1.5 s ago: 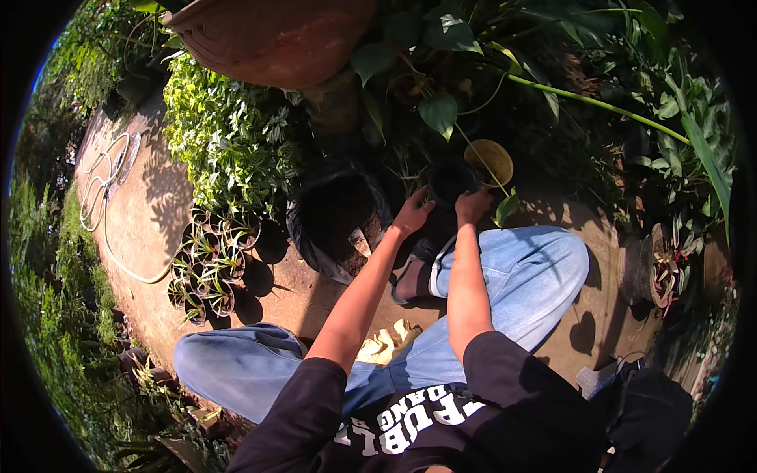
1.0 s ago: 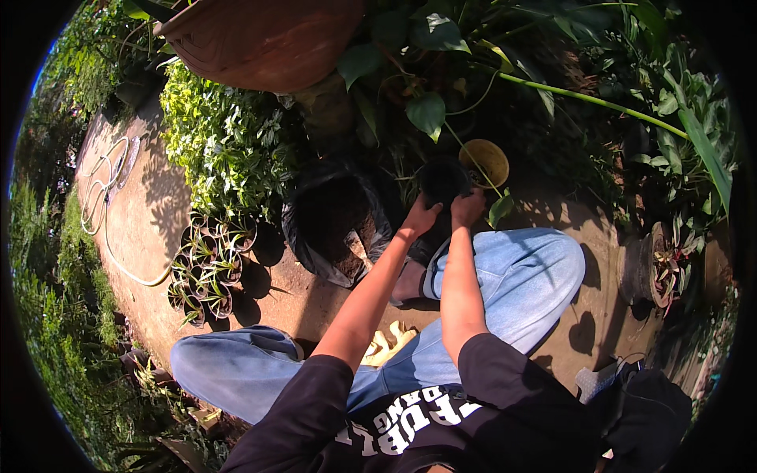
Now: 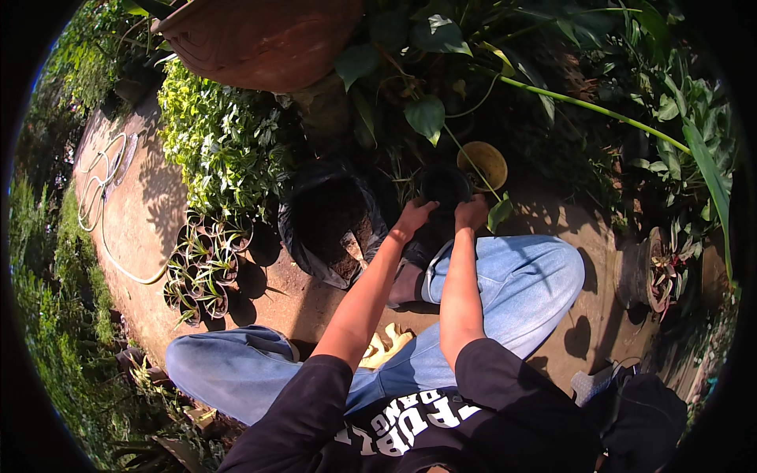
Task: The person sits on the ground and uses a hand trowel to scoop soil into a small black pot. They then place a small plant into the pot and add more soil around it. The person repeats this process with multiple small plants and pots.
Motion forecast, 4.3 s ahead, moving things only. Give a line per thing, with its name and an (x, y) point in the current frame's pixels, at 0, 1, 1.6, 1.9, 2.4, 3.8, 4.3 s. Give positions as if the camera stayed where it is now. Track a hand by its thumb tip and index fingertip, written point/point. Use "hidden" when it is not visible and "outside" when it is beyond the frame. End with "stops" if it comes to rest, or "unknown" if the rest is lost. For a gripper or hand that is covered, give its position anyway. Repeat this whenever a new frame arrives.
small black plastic pot: (445, 189) (441, 193) (443, 188) (434, 180) (348, 175) (267, 221) (258, 226)
wooden-handled hand trowel: (354, 250) (354, 250) (354, 250) (354, 250) (354, 250) (346, 240) (319, 200)
left hand: (437, 202)/(435, 201) (423, 202)/(415, 198) (425, 196)/(418, 195) (415, 184)/(405, 183) (333, 192)/(335, 191) (265, 242)/(272, 237) (257, 247)/(265, 242)
right hand: (466, 203)/(473, 199) (463, 204)/(472, 202) (471, 199)/(472, 198) (463, 177)/(469, 176) (378, 164)/(385, 157) (352, 247)/(364, 243) (321, 200)/(333, 199)

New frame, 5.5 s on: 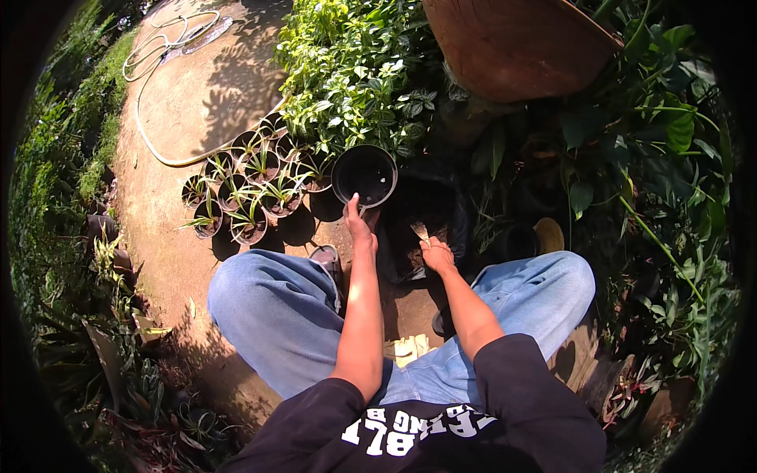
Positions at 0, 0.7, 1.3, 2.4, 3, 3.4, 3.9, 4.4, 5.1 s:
small black plastic pot: (364, 177) (357, 179) (355, 177) (344, 184) (340, 182) (352, 179) (366, 183) (367, 183) (373, 192)
wooden-handled hand trowel: (423, 236) (428, 208) (429, 240) hidden (428, 242) stops
left hand: (352, 195)/(357, 194) (346, 198)/(349, 197) (345, 197)/(346, 196) (335, 202)/(339, 201) (329, 201)/(335, 199) (340, 199)/(342, 196) (351, 198)/(353, 197) (353, 197)/(355, 198) (359, 205)/(357, 205)
right hand: (422, 242)/(431, 243) (424, 213)/(434, 217) (426, 248)/(440, 246) (399, 212)/(403, 203) (410, 194)/(408, 188) (423, 182)/(427, 170) (439, 133)/(443, 129) (447, 137)/(448, 139) (422, 237)/(432, 231)

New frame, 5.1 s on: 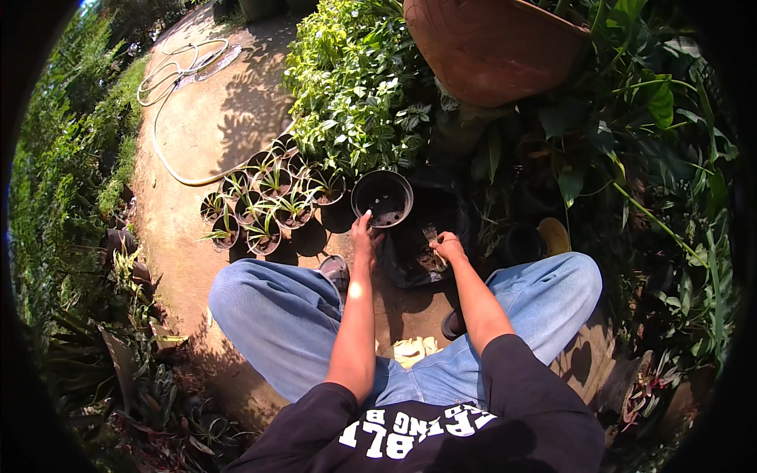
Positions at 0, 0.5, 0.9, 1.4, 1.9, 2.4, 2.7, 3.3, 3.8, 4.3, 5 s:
small black plastic pot: (382, 200) (390, 202) (390, 203) (373, 204) (362, 206) (375, 200) (388, 202) (412, 201) (420, 203) stops
wooden-handled hand trowel: (433, 241) (445, 245) (439, 256) (426, 228) (423, 221) (431, 226) (438, 222) (450, 191) (459, 195) (467, 193) (463, 198)
left hand: (368, 212)/(368, 213) (372, 215)/(372, 217) (373, 215)/(376, 217) (358, 217)/(361, 218) (349, 219)/(353, 219) (360, 213)/(360, 214) (370, 210)/(373, 214) (392, 206)/(392, 212) (400, 208)/(400, 212) stops
right hand: (432, 244)/(441, 238) (441, 256)/(447, 257) (441, 266)/(442, 268) (427, 239)/(430, 242) (426, 232)/(429, 234) (432, 237)/(435, 238) (441, 235)/(442, 239) (456, 209)/(461, 205) (465, 212)/(472, 203) (468, 212)/(474, 204) (470, 218)/(473, 208)

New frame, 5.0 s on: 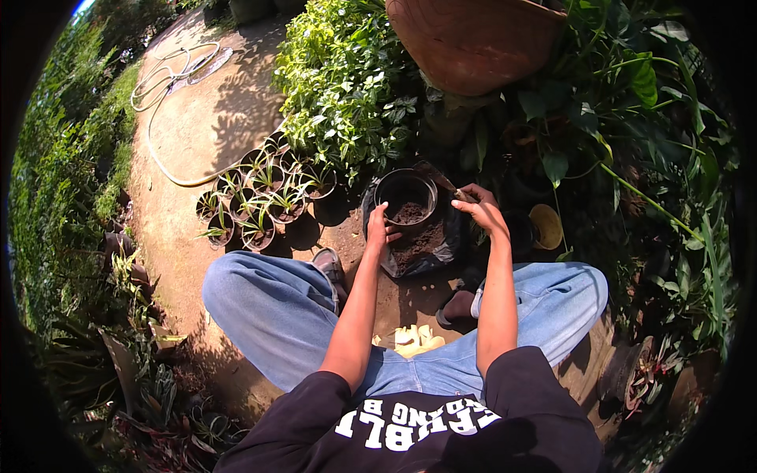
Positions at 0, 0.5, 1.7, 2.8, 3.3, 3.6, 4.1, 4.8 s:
small black plastic pot: (406, 197) (406, 188) (393, 196) (362, 195) (376, 189) (382, 190) (409, 190) (410, 195)
wooden-handled hand trowel: (445, 182) (458, 176) (435, 249) (408, 227) (417, 220) (431, 206) (440, 184) (441, 173)
left hand: (385, 203)/(387, 205) (388, 201)/(389, 201) (375, 206)/(380, 209) (347, 209)/(353, 208) (360, 202)/(363, 203) (367, 201)/(366, 204) (389, 200)/(389, 202) (391, 201)/(392, 203)
right hand: (456, 205)/(459, 195) (463, 200)/(467, 194) (438, 256)/(446, 261) (404, 228)/(410, 236) (415, 225)/(416, 234) (433, 213)/(437, 222) (445, 197)/(447, 199) (451, 193)/(455, 189)

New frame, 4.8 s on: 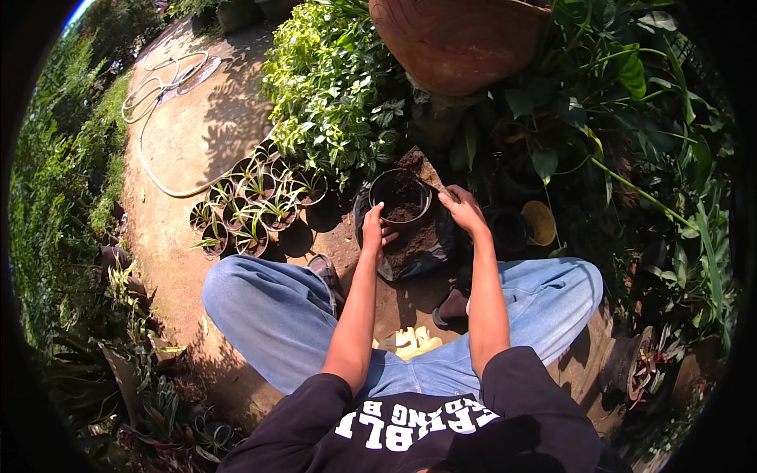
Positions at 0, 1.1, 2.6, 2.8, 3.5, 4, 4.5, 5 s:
small black plastic pot: (400, 197) (395, 211) (385, 206) (380, 204) (363, 204) (356, 209) (362, 203) (376, 200)
wooden-handled hand trowel: (429, 175) (449, 173) (434, 210) (431, 245) (415, 244) (404, 230) (406, 226) (426, 199)
left hand: (381, 204)/(383, 207) (377, 218)/(380, 212) (368, 220)/(371, 222) (364, 217)/(364, 221) (348, 218)/(351, 220) (341, 223)/(344, 224) (347, 217)/(348, 218) (358, 209)/(357, 212)
right hand: (440, 194)/(444, 190) (454, 193)/(454, 194) (440, 224)/(443, 230) (438, 252)/(445, 253) (415, 249)/(415, 258) (400, 231)/(402, 241) (403, 228)/(402, 236) (429, 209)/(431, 218)

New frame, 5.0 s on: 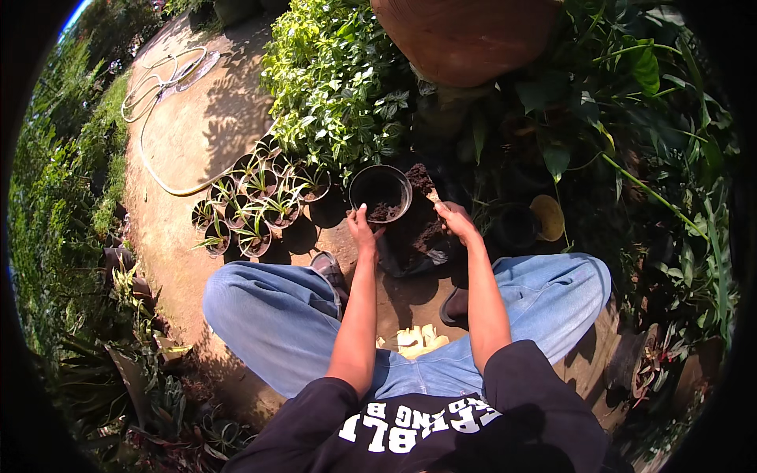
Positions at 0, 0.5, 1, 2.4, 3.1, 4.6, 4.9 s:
small black plastic pot: (380, 195) (397, 192) (394, 195) (397, 197) stops
wooden-handled hand trowel: (432, 194) (434, 184) (432, 178) (437, 186) (422, 191) (412, 194) (420, 191)
left hand: (361, 205)/(360, 208) (378, 201)/(377, 202) (376, 202)/(375, 203) (376, 207)/(380, 206) stops
right hand: (435, 204)/(437, 213) (442, 199)/(443, 196) (442, 198)/(445, 193) (444, 182)/(459, 177) (411, 184)/(429, 184) (399, 186)/(414, 185) (409, 182)/(423, 183)

